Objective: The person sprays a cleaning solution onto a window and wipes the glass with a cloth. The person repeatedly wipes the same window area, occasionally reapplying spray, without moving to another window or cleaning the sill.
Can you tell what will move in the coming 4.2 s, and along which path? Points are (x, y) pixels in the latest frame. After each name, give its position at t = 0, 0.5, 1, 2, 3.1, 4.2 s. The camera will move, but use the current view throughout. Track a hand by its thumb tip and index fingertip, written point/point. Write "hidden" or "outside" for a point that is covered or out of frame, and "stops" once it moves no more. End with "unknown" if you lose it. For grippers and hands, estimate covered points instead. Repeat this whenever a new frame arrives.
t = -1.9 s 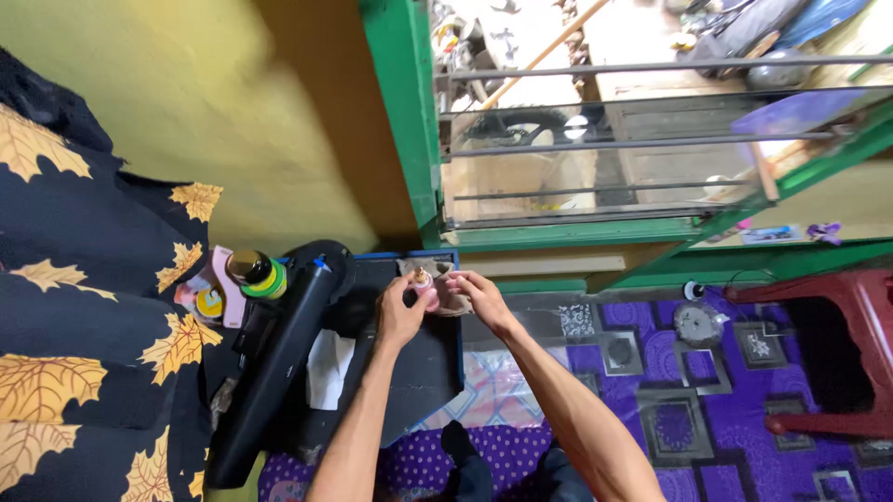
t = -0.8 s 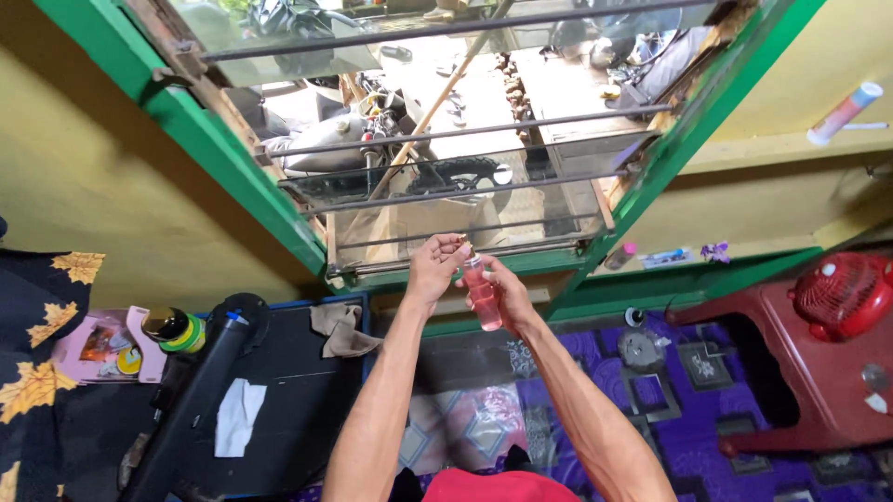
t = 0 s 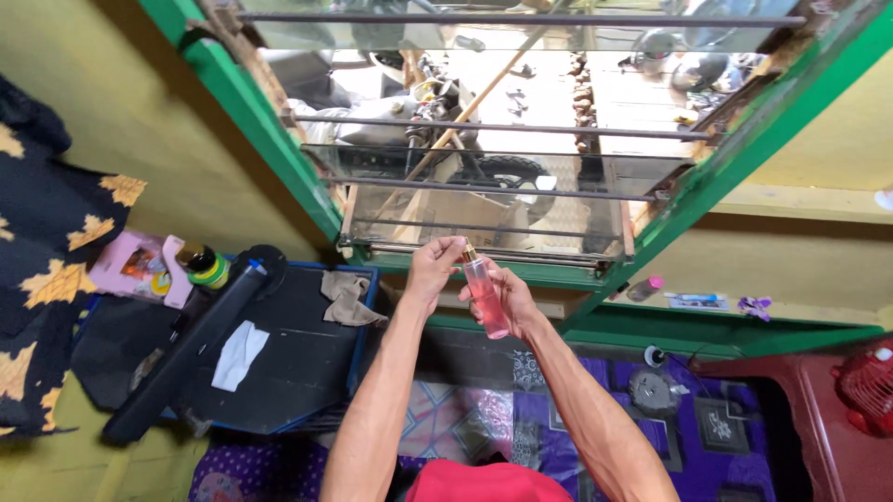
small pink spray bottle: (484, 293) (453, 302) (364, 260) (376, 249) (486, 262) (394, 240)
left hand: (463, 242)/(464, 240) (437, 247)/(443, 247) (342, 251)/(324, 220) (372, 265)/(359, 231) (463, 275)/(454, 234) (389, 273)/(368, 233)
right hand: (492, 272)/(471, 257) (431, 276)/(429, 236) (364, 243)/(364, 208) (387, 242)/(391, 210) (488, 256)/(498, 226) (402, 240)/(402, 211)

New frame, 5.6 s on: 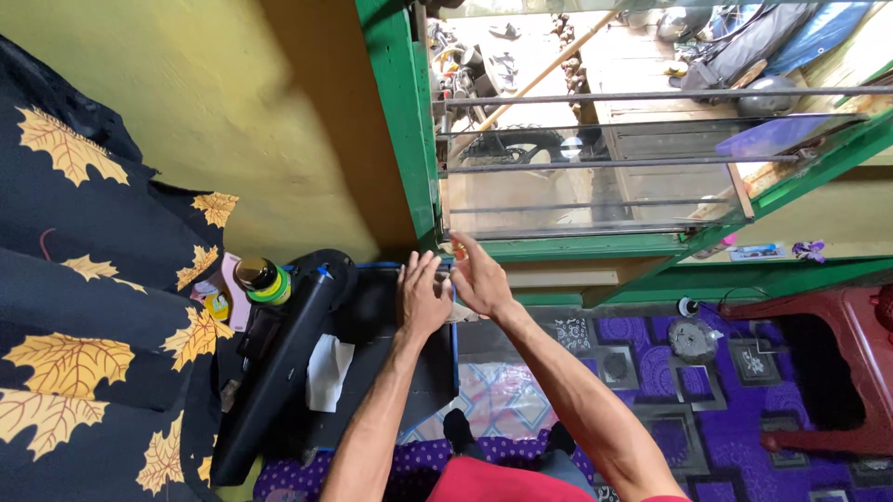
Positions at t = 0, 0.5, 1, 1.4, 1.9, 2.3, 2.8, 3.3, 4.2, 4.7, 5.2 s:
small pink spray bottle: (459, 261) (422, 289) (394, 300) (398, 304) (389, 299) stops
beige wiping cloth: (460, 310) (460, 310) (416, 271) (428, 283) (464, 304) (526, 297) (591, 286) (614, 258) (565, 257) (530, 268) (572, 255)
left hand: (448, 283)/(440, 258) (419, 306)/(422, 280) (406, 304)/(390, 299) (411, 311)/(390, 304) (455, 315)/(441, 310) (504, 273)/(498, 268) (537, 243)/(535, 237) (531, 217)/(525, 217) (505, 202)/(511, 217) (503, 213)/(513, 225) (527, 209)/(512, 221)
right hand: (453, 271)/(452, 231) (413, 298)/(423, 264) (436, 301)/(426, 269) (450, 302)/(449, 295) (477, 287)/(479, 286) (525, 269)/(525, 272) (573, 242)/(566, 237) (605, 244)/(607, 239) (583, 250)/(571, 236) (548, 271)/(529, 268) (608, 232)/(606, 225)

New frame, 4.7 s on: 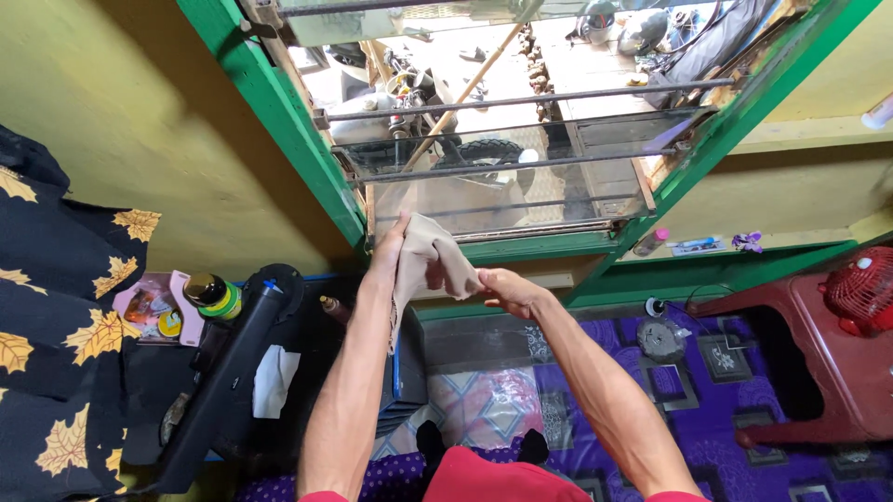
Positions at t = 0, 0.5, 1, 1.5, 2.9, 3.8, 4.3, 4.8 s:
beige wiping cloth: (431, 265) (462, 250) (469, 267) (500, 252) (468, 238) (476, 201) (476, 195) (470, 201)
left hand: (413, 217)/(425, 227) (437, 212)/(433, 225) (431, 211)/(441, 218) (456, 243)/(428, 231) (425, 230)/(418, 226) (437, 203)/(425, 189) (477, 229)/(471, 192) (465, 227)/(463, 201)
right hand: (473, 270)/(462, 269) (518, 228)/(518, 222) (509, 259)/(500, 259) (518, 228)/(522, 211) (503, 221)/(507, 221) (519, 195)/(529, 168) (477, 232)/(481, 187) (471, 223)/(467, 198)

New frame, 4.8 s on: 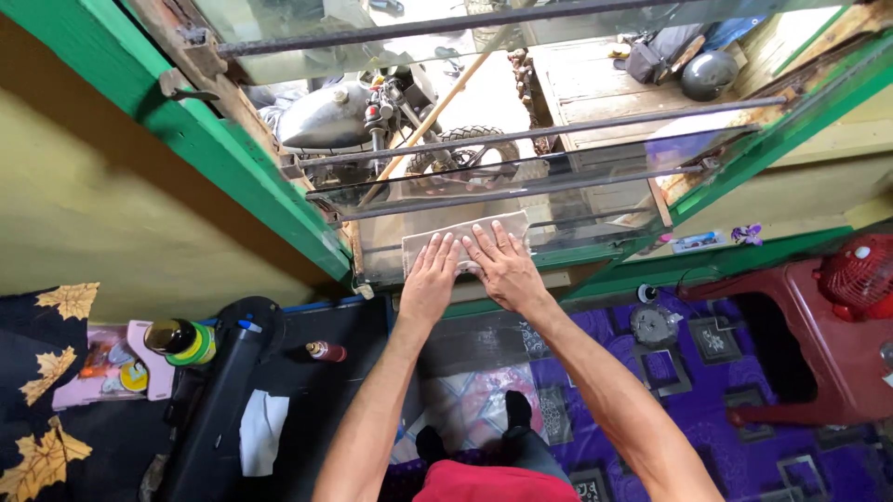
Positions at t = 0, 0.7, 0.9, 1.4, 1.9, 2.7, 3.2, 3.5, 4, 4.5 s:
beige wiping cloth: (465, 243) (445, 244) (474, 237) (593, 225) (593, 229) (462, 256) (436, 261) (464, 247) (533, 229) (554, 221)
left hand: (460, 270)/(457, 242) (450, 272)/(435, 239) (482, 266)/(465, 232) (591, 255)/(583, 215) (576, 257)/(578, 222) (444, 289)/(446, 255) (440, 294)/(421, 257) (473, 279)/(457, 240) (535, 257)/(532, 217) (541, 259)/(548, 212)
right hand: (468, 269)/(462, 241) (453, 268)/(440, 241) (481, 263)/(469, 235) (595, 249)/(591, 220) (590, 254)/(589, 219) (452, 287)/(450, 251) (449, 288)/(431, 254) (485, 269)/(470, 240) (558, 252)/(545, 221) (558, 265)/(565, 214)

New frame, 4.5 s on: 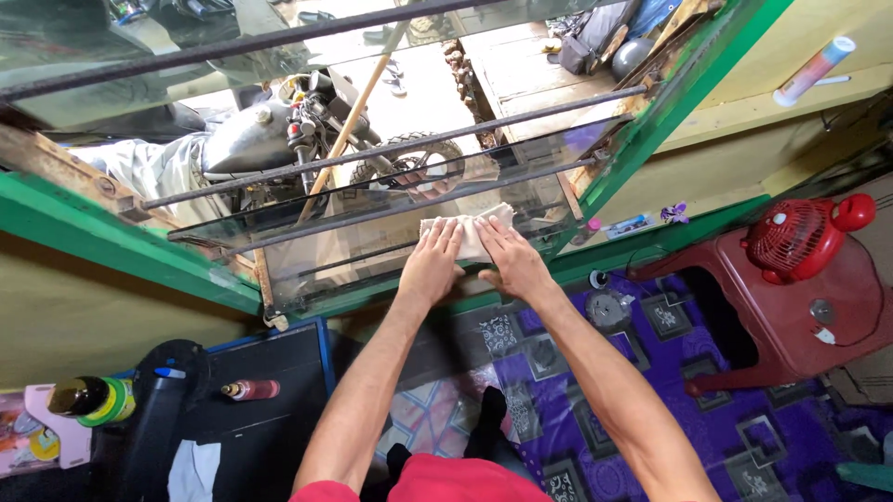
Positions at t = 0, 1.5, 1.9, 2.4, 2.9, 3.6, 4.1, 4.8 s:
beige wiping cloth: (467, 233) (412, 297) (418, 305) (417, 257) (419, 258) (425, 259) (383, 268) (376, 260)
left hand: (462, 273)/(461, 225) (406, 302)/(388, 280) (398, 290)/(398, 287) (396, 272)/(395, 260) (413, 292)/(403, 253) (417, 289)/(414, 255) (371, 300)/(371, 269) (380, 290)/(363, 259)
right hand: (477, 277)/(476, 226) (419, 316)/(413, 272) (425, 300)/(420, 291) (450, 269)/(441, 255) (423, 285)/(409, 253) (421, 284)/(416, 252) (372, 294)/(369, 261) (383, 287)/(368, 257)

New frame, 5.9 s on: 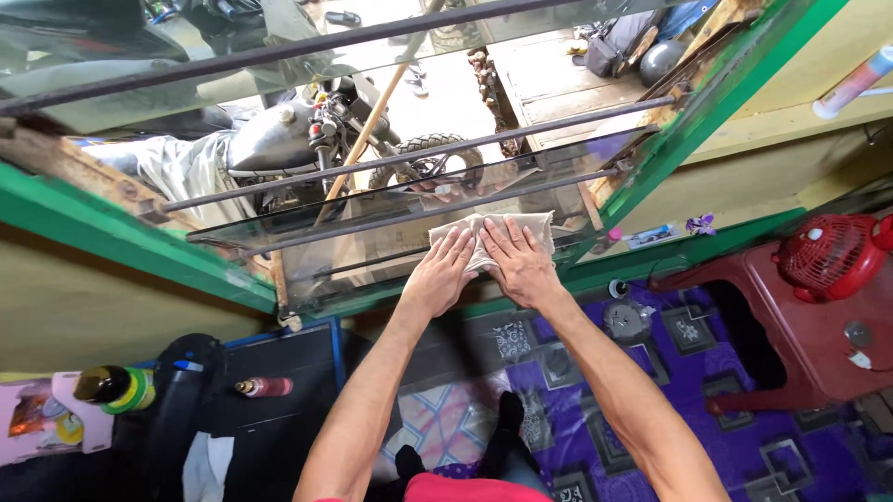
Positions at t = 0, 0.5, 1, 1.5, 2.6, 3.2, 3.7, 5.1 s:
beige wiping cloth: (491, 240) (419, 264) (367, 273) (416, 256) (449, 253) (442, 245) (449, 239) (410, 255)
left hand: (478, 276)/(474, 239) (404, 302)/(399, 264) (357, 314)/(342, 279) (417, 292)/(394, 257) (436, 292)/(428, 255) (416, 255)/(424, 235) (447, 262)/(441, 231) (406, 276)/(401, 249)
right hand: (482, 267)/(479, 231) (403, 295)/(400, 257) (365, 302)/(348, 270) (438, 282)/(409, 253) (443, 293)/(443, 246) (460, 247)/(453, 228) (448, 261)/(443, 228) (416, 276)/(402, 249)

